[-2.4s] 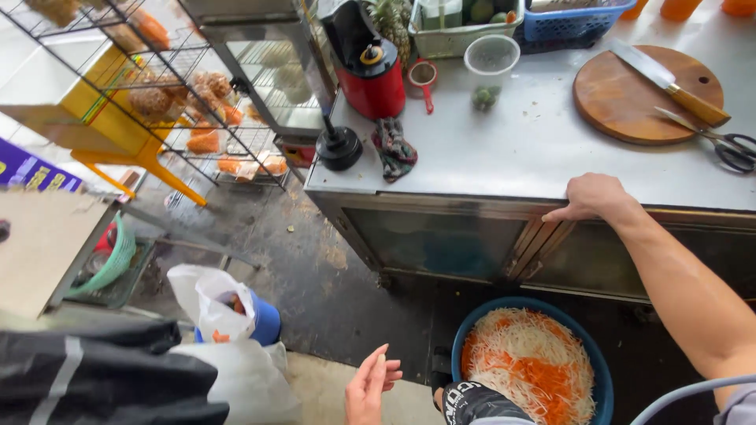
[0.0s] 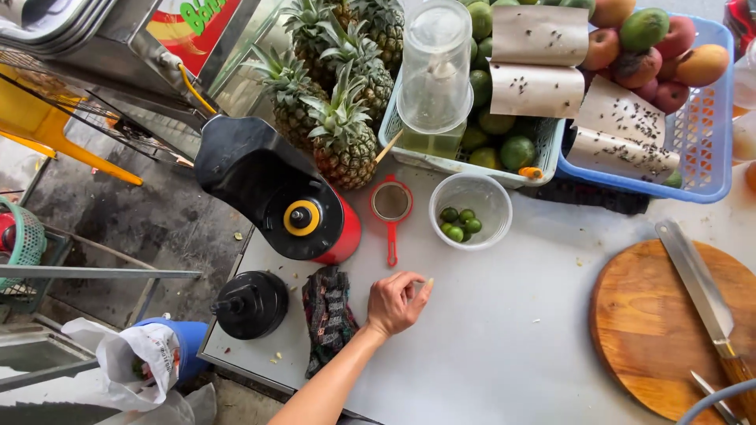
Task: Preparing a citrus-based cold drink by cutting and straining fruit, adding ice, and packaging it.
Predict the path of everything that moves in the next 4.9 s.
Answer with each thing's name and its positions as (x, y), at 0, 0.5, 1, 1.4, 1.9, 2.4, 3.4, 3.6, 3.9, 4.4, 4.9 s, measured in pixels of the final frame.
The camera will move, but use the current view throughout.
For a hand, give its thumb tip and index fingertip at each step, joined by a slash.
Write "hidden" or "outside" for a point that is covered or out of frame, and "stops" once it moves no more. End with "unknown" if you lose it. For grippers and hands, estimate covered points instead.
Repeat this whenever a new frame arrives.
plastic cup of orange drink: hidden (458, 304) (448, 291) (436, 303) stops
clear plastic cup lid: hidden (462, 305) (448, 294) (529, 285) (474, 274) stops
wooden-handled knife: (712, 316) (712, 316) (712, 316) (712, 316) (628, 323) (539, 304) (292, 306) (295, 300) (301, 308) (302, 277) (474, 314)
small green lime: hidden hidden hidden hidden hidden (367, 231) (331, 233) (334, 238) (332, 240) (316, 256) (352, 290)
left hand: (429, 287)/(420, 285) (446, 329)/(447, 270) (434, 316)/(445, 266) (424, 197)/(435, 187) (416, 204)/(422, 195) (363, 224)/(379, 211) (321, 238)/(336, 219) (323, 240)/(338, 223) (322, 241)/(336, 224) (314, 254)/(329, 234) (372, 268)/(372, 253)

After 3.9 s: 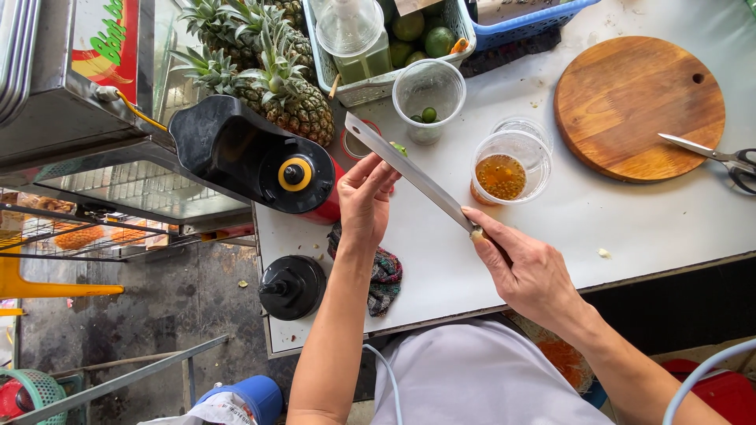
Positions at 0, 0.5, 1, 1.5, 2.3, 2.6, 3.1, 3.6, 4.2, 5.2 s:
wooden-handled knife: (431, 191) (413, 163) (581, 103) (604, 98) (424, 178) (420, 181) (412, 170) (531, 169) (652, 101) (652, 101)
small green lime: (397, 151) (397, 165) (429, 202) stops
small green lime: hidden hidden hidden hidden (384, 139) (381, 144) (387, 146) (386, 155) (444, 163) (537, 152)
small red strainer: (358, 142) (358, 142) (358, 142) (358, 142) (358, 142) (358, 142) (358, 142) (358, 142) (358, 142) (371, 125)
left hand: (385, 164)/(386, 145) (390, 173)/(389, 150) (434, 176)/(425, 165) (436, 110)/(436, 103) (373, 157)/(372, 137) (371, 161)/(371, 140) (375, 160)/(374, 139) (372, 166)/(371, 139) (446, 163)/(443, 157) (393, 154)/(392, 166)
right hand: (472, 239)/(465, 205) (462, 216)/(454, 184) (595, 176)/(581, 152) (620, 180)/(609, 157) (467, 227)/(459, 194) (466, 230)/(457, 196) (460, 223)/(451, 189) (525, 175)/(516, 144) (617, 130)/(637, 99) (553, 157)/(533, 134)

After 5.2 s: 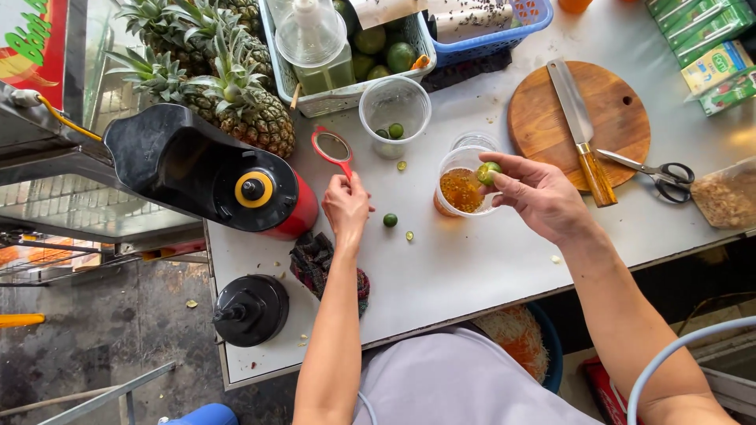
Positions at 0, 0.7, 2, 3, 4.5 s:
small green lime: (390, 220) (390, 220) (390, 220) (396, 219) (493, 166)
small red strainer: (333, 149) (470, 170) (468, 175) (479, 174) (486, 172)
left hand: (356, 177)/(355, 188) (463, 206)/(459, 219) (456, 194)/(455, 222) (406, 220)/(396, 207) (480, 201)/(461, 218)
right hand: (502, 178)/(484, 158) (482, 178)/(485, 162) (484, 158)/(505, 172) (515, 153)/(518, 163) (493, 175)/(494, 159)

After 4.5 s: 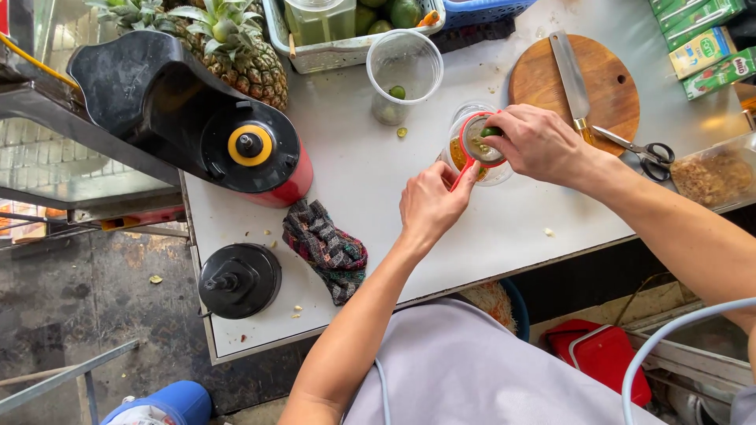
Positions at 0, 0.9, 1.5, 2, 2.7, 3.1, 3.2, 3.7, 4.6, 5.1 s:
small green lime: (490, 133) (486, 127) (488, 126) (488, 123) (489, 119) (484, 125) (486, 127) (500, 116) (536, 152) hidden
small red strainer: (482, 141) (475, 136) (472, 135) (475, 135) (479, 134) (478, 133) (480, 133) (484, 132) (499, 136) (533, 141)
left hand: (477, 169)/(456, 189) (469, 162)/(456, 188) (460, 158)/(454, 194) (462, 158)/(453, 195) (465, 157)/(456, 194) (465, 155)/(456, 192) (465, 155)/(457, 192) (470, 153)/(461, 190) (476, 161)/(476, 198) (490, 178)/(494, 200)
right hand: (489, 144)/(490, 127) (474, 132)/(495, 128) (473, 124)/(496, 132) (478, 124)/(497, 129) (482, 121)/(505, 128) (486, 134)/(489, 109) (487, 136)/(487, 115) (486, 115)/(510, 128) (551, 137)/(544, 164) (542, 184)/(522, 196)

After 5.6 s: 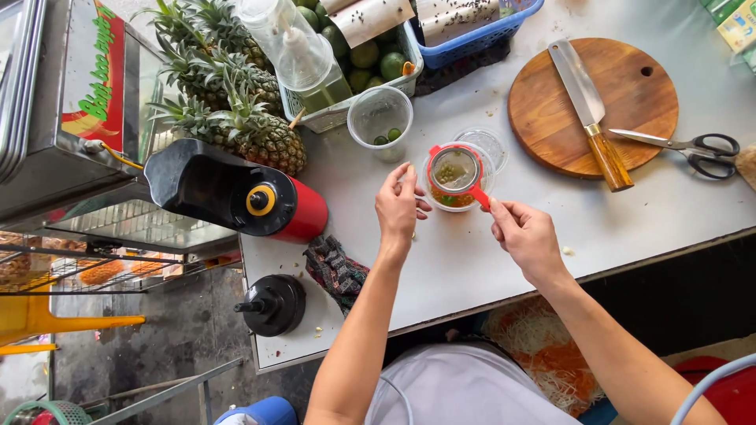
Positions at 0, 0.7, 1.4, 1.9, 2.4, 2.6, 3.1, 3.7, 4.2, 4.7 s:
small red strainer: (456, 172) (468, 181) (478, 144) (477, 171) (314, 240) (215, 351) (130, 415) (113, 408) (196, 255) (291, 183)
white plastic trash bag: (132, 367) (132, 367) (132, 367) (132, 367) (132, 367) (132, 367) outside outside outside hidden
left hand: (408, 168)/(408, 162) (360, 233)/(370, 233) outside (380, 228)/(378, 221) (193, 405)/(203, 402) outside (186, 420)/outside outside (112, 352)/(111, 338) (310, 207)/(312, 191)
right hand: (490, 206)/(480, 214) (511, 214)/(500, 220) (510, 180)/(497, 189) (515, 204)/(505, 211) (354, 270)/(353, 274) (259, 351)/(260, 356) (149, 413)/(157, 413) (137, 396)/(141, 398) (232, 277)/(228, 279) (314, 221)/(313, 210)

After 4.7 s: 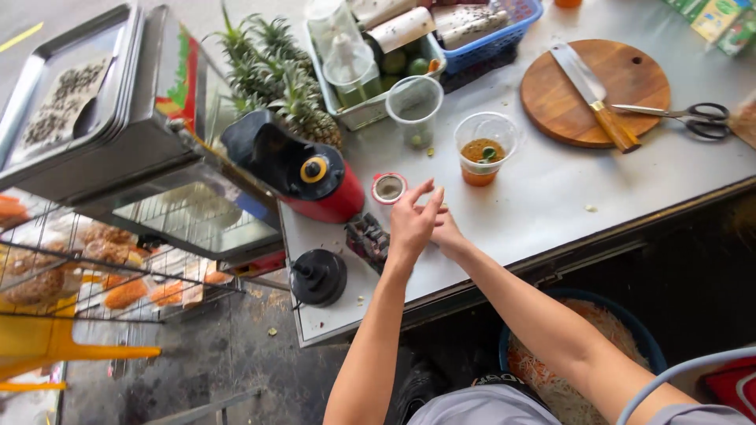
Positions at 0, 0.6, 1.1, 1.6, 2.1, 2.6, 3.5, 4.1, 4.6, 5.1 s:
plastic cup of orange drink: (484, 149) (507, 164) outside outside outside outside outside outside outside outside
left hand: (438, 195)/(430, 183) (454, 175)/(450, 152) outside outside outside outside outside outside outside outside
right hand: (417, 223)/(411, 213) outside outside outside outside outside outside outside outside outside

